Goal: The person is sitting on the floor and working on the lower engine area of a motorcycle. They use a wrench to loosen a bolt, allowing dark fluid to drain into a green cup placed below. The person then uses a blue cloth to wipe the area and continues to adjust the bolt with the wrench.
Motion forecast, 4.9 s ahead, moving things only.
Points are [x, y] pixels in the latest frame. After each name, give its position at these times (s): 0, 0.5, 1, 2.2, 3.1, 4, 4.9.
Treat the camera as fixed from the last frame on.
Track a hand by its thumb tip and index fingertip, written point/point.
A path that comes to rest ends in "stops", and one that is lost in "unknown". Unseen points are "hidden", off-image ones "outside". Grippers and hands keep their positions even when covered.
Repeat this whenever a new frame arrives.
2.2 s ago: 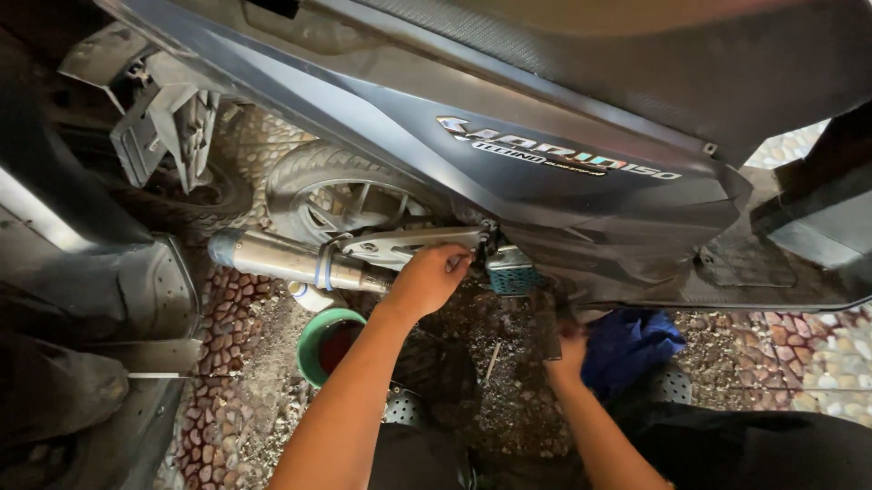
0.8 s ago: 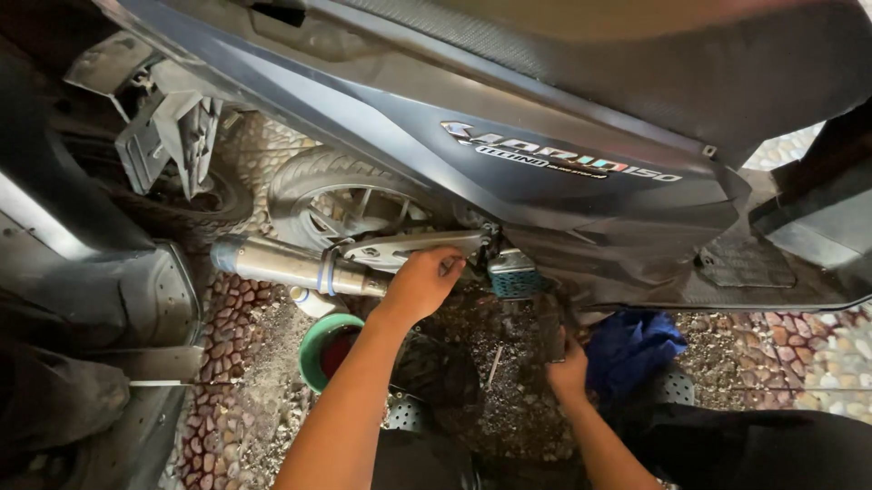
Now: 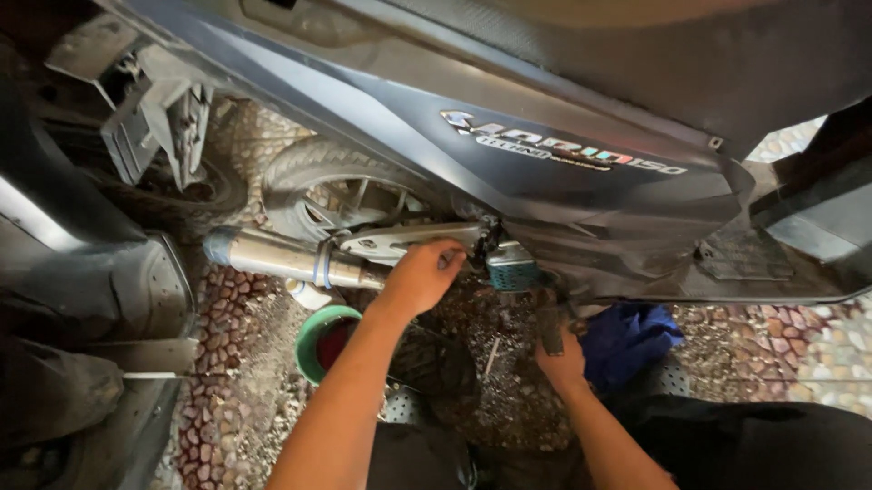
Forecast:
right hand: [543, 339]/[558, 327] [543, 333]/[556, 318] [537, 333]/[548, 320] [510, 316]/[515, 323] [496, 310]/[499, 331] [563, 313]/[570, 320] [513, 310]/[524, 301]

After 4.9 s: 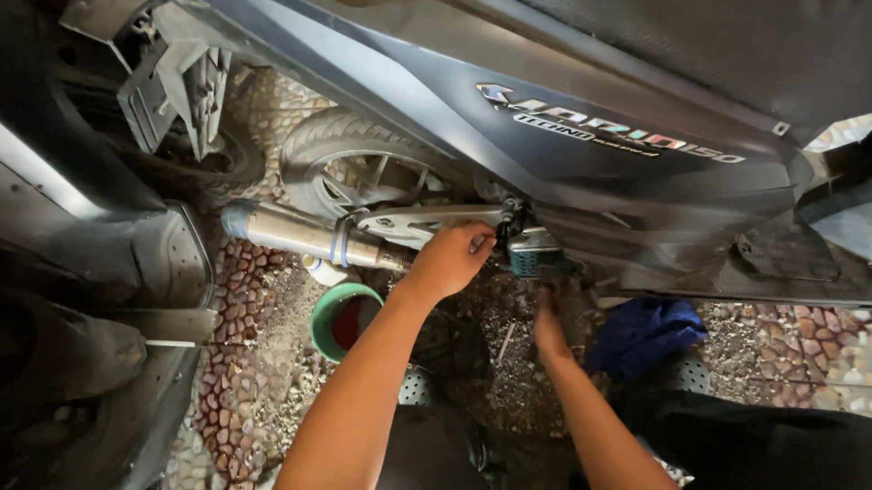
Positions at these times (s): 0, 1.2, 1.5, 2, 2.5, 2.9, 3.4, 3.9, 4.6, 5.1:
silver ring wrench: [505, 342] [505, 342] [505, 342] [505, 342] [505, 342] [505, 342] [505, 342] [519, 336] [537, 328] [573, 300]
left hand: [493, 246]/[492, 240] [489, 246]/[489, 240] [490, 244]/[490, 238] [498, 249]/[498, 243] [497, 256]/[500, 242] [496, 252]/[499, 242] [501, 251]/[501, 241] [505, 254]/[506, 245] [499, 275]/[500, 268] [530, 258]/[536, 259]
right hand: [528, 303]/[540, 294] [597, 299]/[593, 307] [582, 318]/[582, 323] [552, 318]/[557, 314] [542, 318]/[547, 312] [533, 356]/[539, 365] [512, 342]/[519, 345] [509, 342]/[519, 346] [546, 338]/[537, 334] [578, 314]/[564, 305]

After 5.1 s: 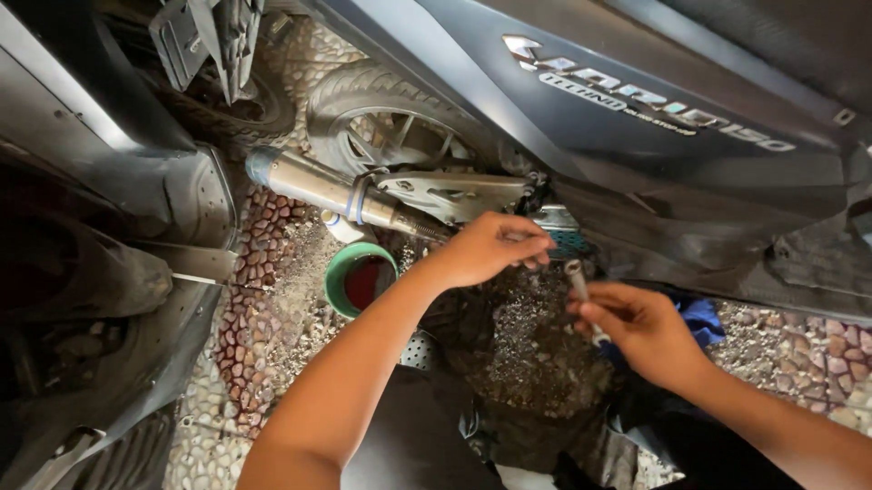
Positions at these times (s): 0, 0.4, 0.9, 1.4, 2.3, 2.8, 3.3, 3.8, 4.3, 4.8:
silver ring wrench: [583, 295] [603, 264] [605, 285] [600, 261] [620, 250] [615, 246] [605, 234] [603, 244] [594, 290] [581, 332]
left hand: [542, 246]/[550, 248] [573, 254]/[586, 241] [585, 261]/[591, 239] [566, 245]/[577, 230] [550, 230]/[555, 206] [547, 220]/[556, 199] [573, 233]/[582, 182] [572, 338]/[579, 278] [552, 329]/[585, 310] [569, 342]/[568, 247]
right hand: [587, 310]/[573, 298] [604, 286]/[591, 266] [607, 306]/[595, 283] [630, 299]/[615, 280] [691, 274]/[639, 285] [678, 272]/[629, 279] [636, 272]/[618, 271] [621, 272]/[614, 277] [597, 319]/[610, 296] [607, 322]/[604, 312]

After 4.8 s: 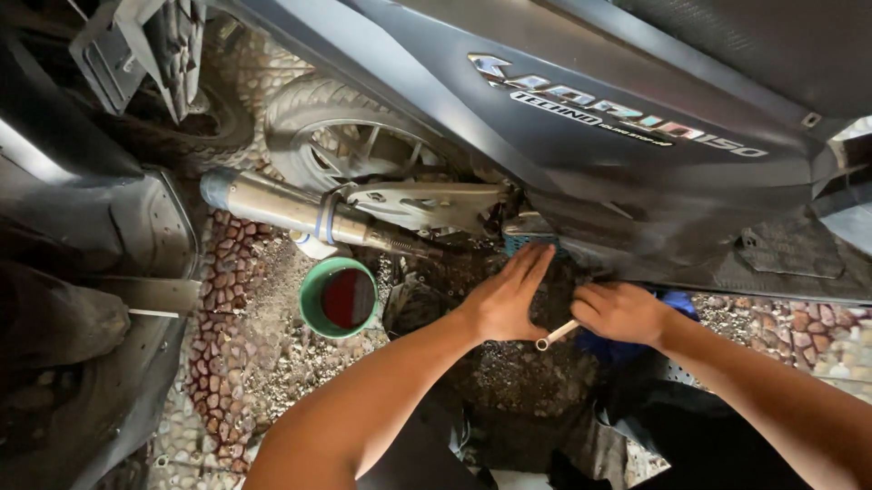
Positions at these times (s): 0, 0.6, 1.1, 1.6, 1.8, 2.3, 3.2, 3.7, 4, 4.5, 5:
silver ring wrench: [561, 331] [554, 334] [533, 258] [545, 286] [509, 318] [520, 261] [519, 261] [525, 257] [524, 254] [530, 247] hidden
dark folding passenger footpeg: [553, 295] [554, 290] [558, 279] [561, 267] stops
left hand: [550, 340]/[545, 246] [565, 332]/[556, 249] [503, 226]/[491, 201] [534, 261]/[540, 232] [524, 247]/[523, 230] [444, 242]/[439, 221] [410, 251]/[411, 217] [418, 245]/[413, 217] [461, 240]/[461, 228] [481, 229]/[483, 213] [478, 230]/[479, 215]
right hand: [586, 318]/[583, 309] [578, 321]/[578, 312] [545, 253]/[569, 257] [546, 294]/[561, 293] [527, 315]/[537, 313] [531, 270]/[530, 263] [530, 271]/[531, 265] [538, 269]/[537, 259] [538, 263]/[539, 256] [549, 254]/[555, 253] [517, 272]/[510, 275]

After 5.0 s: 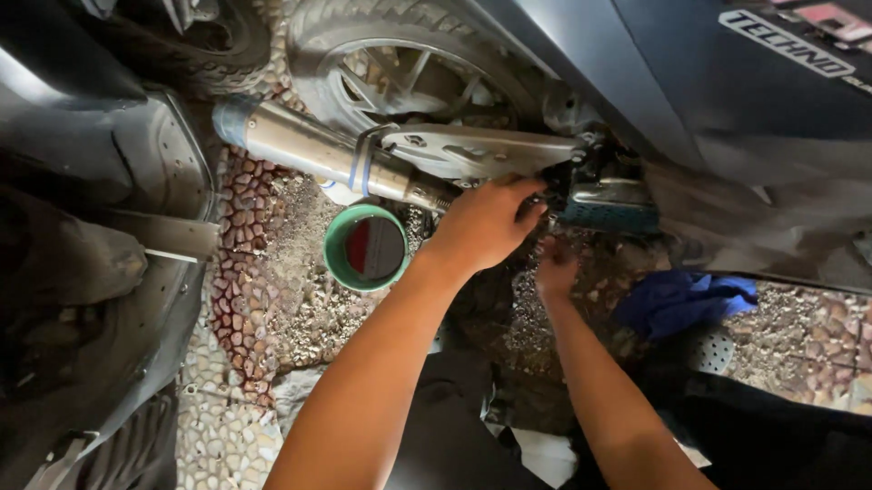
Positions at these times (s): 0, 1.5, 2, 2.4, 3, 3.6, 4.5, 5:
silver ring wrench: hidden hidden hidden hidden [570, 225] [548, 245] [560, 235] [567, 228]
left hand: [542, 210]/[542, 189] [554, 210]/[556, 188] [559, 212]/[560, 192] [549, 214]/[548, 195] [541, 208]/[541, 188] [553, 211]/[552, 190] [540, 201]/[538, 179] [539, 201]/[538, 178]
right hand: [550, 239]/[541, 241] [577, 232]/[582, 225] [581, 239]/[583, 228] [586, 238]/[601, 232] [581, 242]/[587, 246] [558, 259]/[562, 257] [632, 239]/[596, 227] [577, 235]/[589, 233]

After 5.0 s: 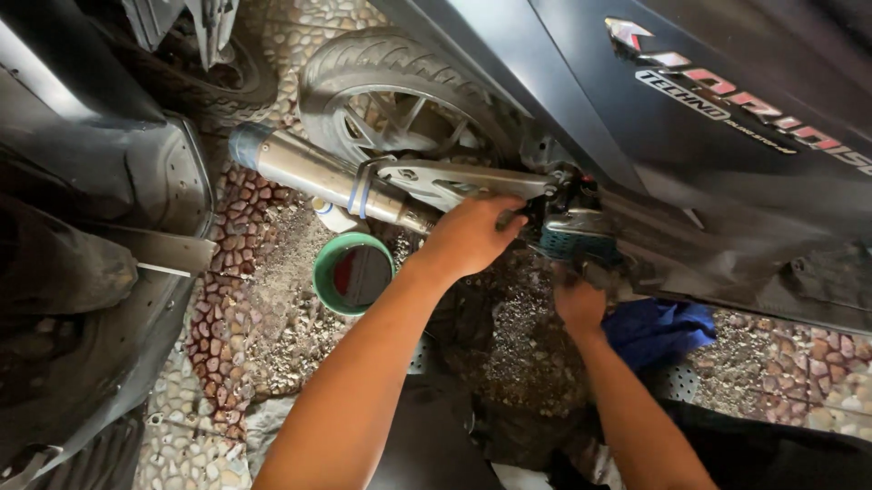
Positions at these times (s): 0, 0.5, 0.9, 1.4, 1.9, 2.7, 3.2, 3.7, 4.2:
silver ring wrench: [545, 257] [525, 260] hidden hidden hidden [545, 255] [542, 262] hidden hidden
right hand: [554, 263]/[565, 262] [524, 276]/[526, 273] [545, 280]/[551, 272] [573, 264]/[576, 262] [572, 259]/[577, 260] [560, 271]/[569, 271] [554, 280]/[552, 277] [567, 278]/[565, 261] [569, 274]/[568, 272]

